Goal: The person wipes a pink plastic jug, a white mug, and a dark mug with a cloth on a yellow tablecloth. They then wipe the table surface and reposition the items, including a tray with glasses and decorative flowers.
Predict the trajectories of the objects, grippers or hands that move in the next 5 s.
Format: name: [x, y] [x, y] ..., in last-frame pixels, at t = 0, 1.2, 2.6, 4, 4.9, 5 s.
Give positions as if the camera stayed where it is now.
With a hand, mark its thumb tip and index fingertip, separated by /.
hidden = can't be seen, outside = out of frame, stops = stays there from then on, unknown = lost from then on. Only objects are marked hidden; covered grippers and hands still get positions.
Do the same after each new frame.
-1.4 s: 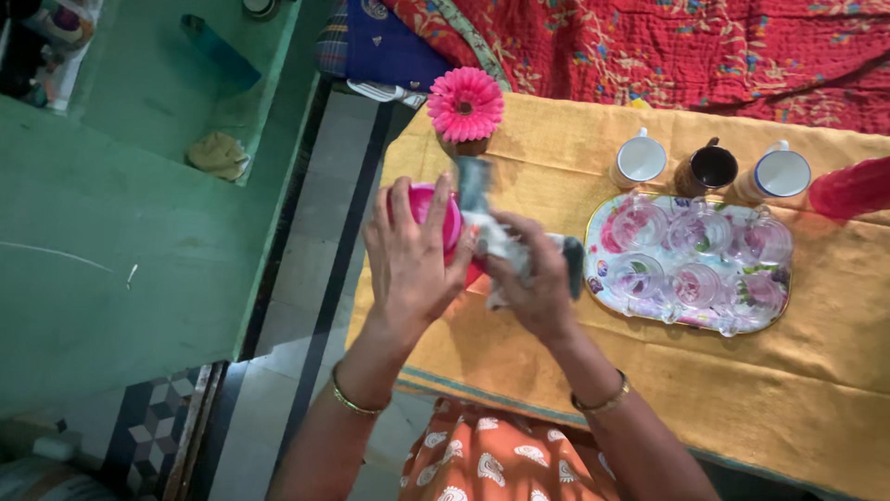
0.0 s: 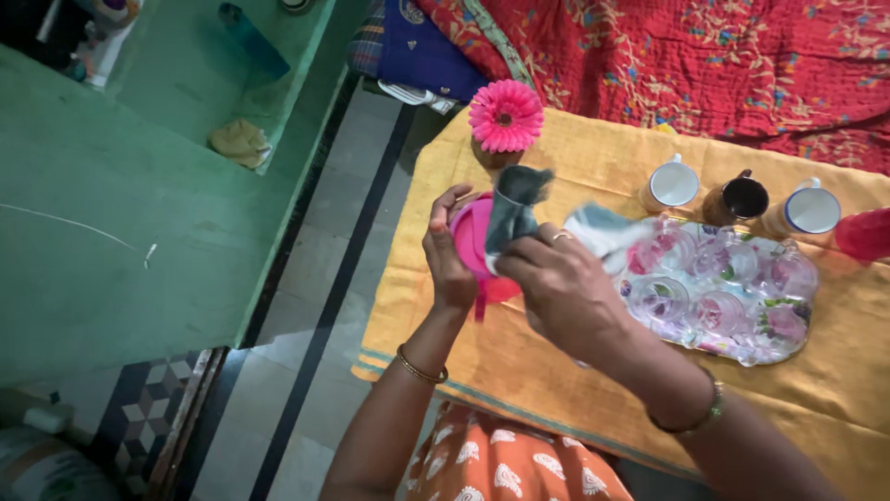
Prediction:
pink plastic jug: [480, 250] [496, 254] [502, 252] [507, 272] stops
green and white checked cloth: [549, 223] [533, 243] [544, 270] [537, 282] [529, 275] [513, 286]
left hand: [434, 224]/[467, 189] [462, 221]/[486, 198] [456, 220]/[484, 199] [530, 205]/[515, 216] [537, 222]/[521, 219] [537, 222]/[522, 223]
right hand: [525, 278]/[495, 261] [566, 217]/[561, 203] [542, 232]/[543, 226] [535, 242]/[527, 232] [527, 216]/[520, 214] [532, 249]/[528, 230]

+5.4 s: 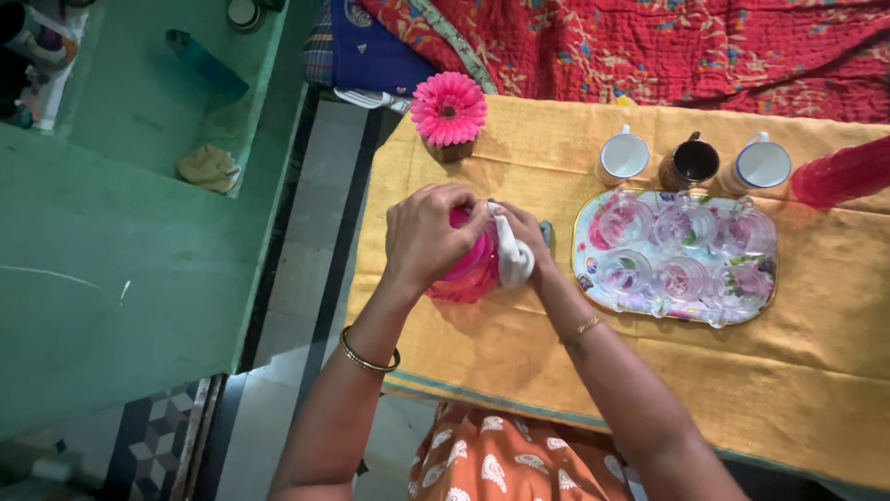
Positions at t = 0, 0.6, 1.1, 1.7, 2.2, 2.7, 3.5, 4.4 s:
pink plastic jug: [466, 259] [459, 259] [463, 237] [476, 271] [470, 233] [484, 231] [554, 214] outside
green and white checked cloth: [513, 253] [489, 271] [501, 269] [522, 236] [477, 270] [479, 301] [510, 319] [485, 288]
left hand: [487, 207]/[473, 208] [486, 201]/[470, 204] [485, 221]/[444, 187] [500, 235]/[489, 224] [493, 208]/[482, 201] [473, 181]/[466, 178] [564, 212]/[458, 134] outside
right hand: [497, 206]/[482, 203] [500, 239]/[503, 213] [513, 246]/[510, 226] [496, 214]/[484, 211] [499, 227]/[493, 207] [486, 297]/[489, 281] [588, 317]/[589, 302] outside

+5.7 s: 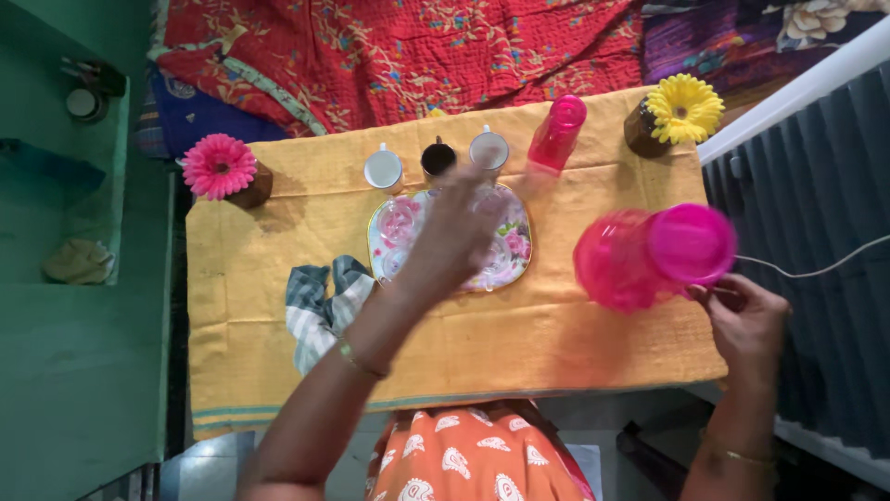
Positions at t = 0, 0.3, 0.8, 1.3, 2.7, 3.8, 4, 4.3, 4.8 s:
pink plastic jug: [647, 256] [664, 224] [613, 221] [606, 229] [588, 222] stops
green and white checked cloth: [323, 306] [323, 306] [323, 306] [323, 306] [323, 306] [431, 309] [498, 315] [480, 287] [375, 253]
floral tray with glass cups: [449, 239] [449, 239] [448, 245] [447, 246] [449, 254] [404, 250] stops
white striped mug: [384, 171] [384, 171] [384, 171] [384, 171] [384, 171] [384, 171] [384, 171] [367, 171] [281, 272]
left hand: [493, 224]/[503, 201] [357, 254]/[329, 231] [382, 279]/[369, 246] [389, 280]/[367, 238] [389, 286]/[367, 240] [355, 270]/[350, 244] [368, 199]/[365, 171] [359, 181]/[363, 178] [259, 274]/[271, 272]
right hand: [690, 284]/[702, 273] [654, 274]/[668, 282] [619, 269]/[637, 269] [612, 272]/[630, 274] [520, 271]/[534, 256] [377, 322]/[381, 276] [449, 311]/[452, 276] [424, 291]/[424, 252] [274, 280]/[274, 260]

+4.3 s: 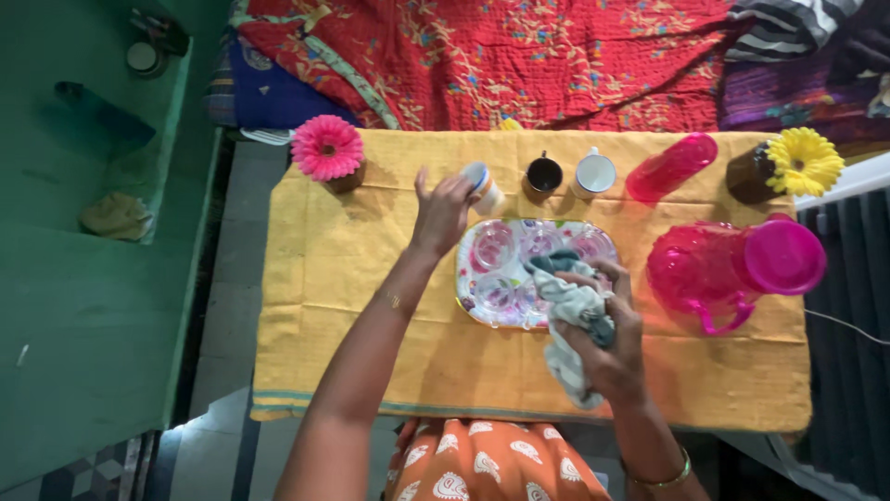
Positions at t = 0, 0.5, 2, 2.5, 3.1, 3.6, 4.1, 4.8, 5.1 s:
green and white checked cloth: [573, 317] [461, 268] [427, 308] [468, 346] [450, 380] [466, 326] [536, 324] [632, 320] [632, 323]
white striped mug: [481, 186] [407, 285] [378, 273] [405, 344] [406, 344] [415, 332] [445, 201] [479, 185] [481, 186]
left hand: [471, 196]/[475, 193] [385, 285]/[395, 284] [351, 275]/[364, 261] [403, 312]/[416, 279] [390, 318]/[409, 316] [417, 302]/[442, 310] [466, 226]/[446, 185] [488, 200]/[478, 168] [493, 189]/[506, 150]
right hand: [558, 325]/[563, 285] [408, 295]/[400, 272] [444, 336]/[406, 302] [442, 363]/[438, 338] [419, 400]/[417, 372] [447, 368]/[455, 355] [520, 331]/[528, 321] [618, 314]/[640, 306] [620, 318]/[637, 308]

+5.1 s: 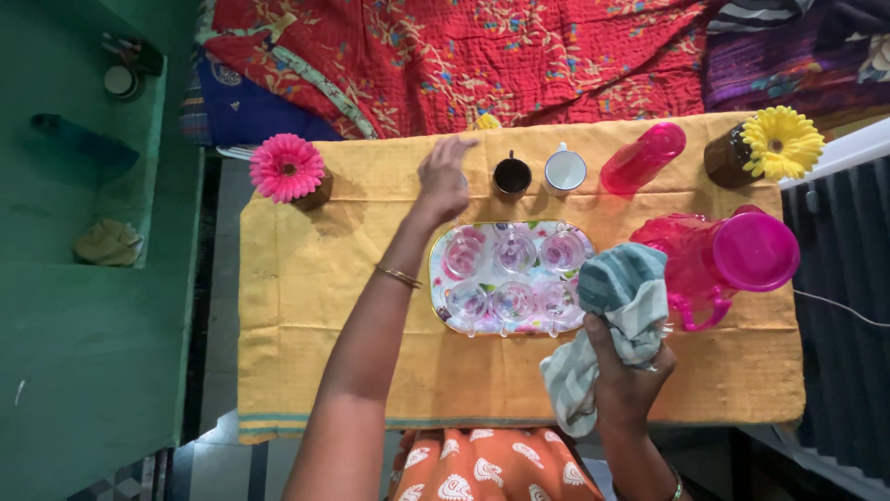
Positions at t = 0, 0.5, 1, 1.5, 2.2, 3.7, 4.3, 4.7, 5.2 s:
green and white checked cloth: [612, 320] [605, 338] [423, 279] [388, 261] [477, 335] [499, 351] [439, 338] [445, 464] [442, 417]
dark brown mug: [512, 177] [509, 173] [412, 314] [357, 297] [414, 283] [432, 304] [390, 358] [395, 366] [435, 312]
left hand: [466, 190]/[476, 148] [512, 188]/[501, 183] [425, 302]/[418, 282] [380, 294]/[378, 281] [405, 296]/[408, 279] [456, 323]/[409, 254] [426, 346]/[420, 301] [418, 320]/[429, 313] [443, 279]/[452, 258]
right hand: [591, 323]/[609, 312] [608, 334]/[632, 325] [432, 311]/[433, 280] [400, 332]/[389, 298] [427, 323]/[439, 284] [459, 345]/[451, 309] [429, 387]/[431, 355] [427, 364]/[431, 367] [444, 328]/[440, 318]

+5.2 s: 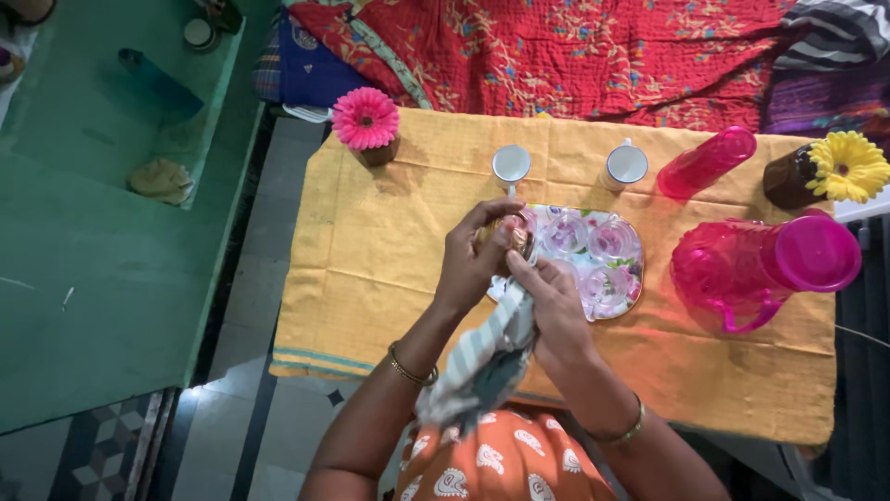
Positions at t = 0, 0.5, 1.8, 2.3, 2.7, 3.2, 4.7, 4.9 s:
green and white checked cloth: [484, 355] [553, 310] [691, 313] [693, 308] [658, 320] [497, 267] [460, 261] [473, 287]
dark brown mug: [506, 239] [514, 293] [570, 173] stops
white striped mug: [624, 166] [624, 166] [624, 166] [624, 166] [617, 174] [422, 271] [428, 273] [449, 263]
left hand: [507, 223]/[516, 209] [507, 268]/[539, 262] [562, 191]/[560, 160] [609, 202]/[610, 173] [619, 186]/[610, 181] [427, 258]/[441, 246] [435, 234]/[462, 211] [445, 239]/[458, 234]
right hand: [498, 273]/[494, 265] [533, 319]/[539, 296] [688, 295]/[711, 280] [692, 291]/[712, 277] [696, 294]/[681, 296] [450, 282]/[447, 243] [454, 299]/[459, 274] [467, 290]/[458, 289]

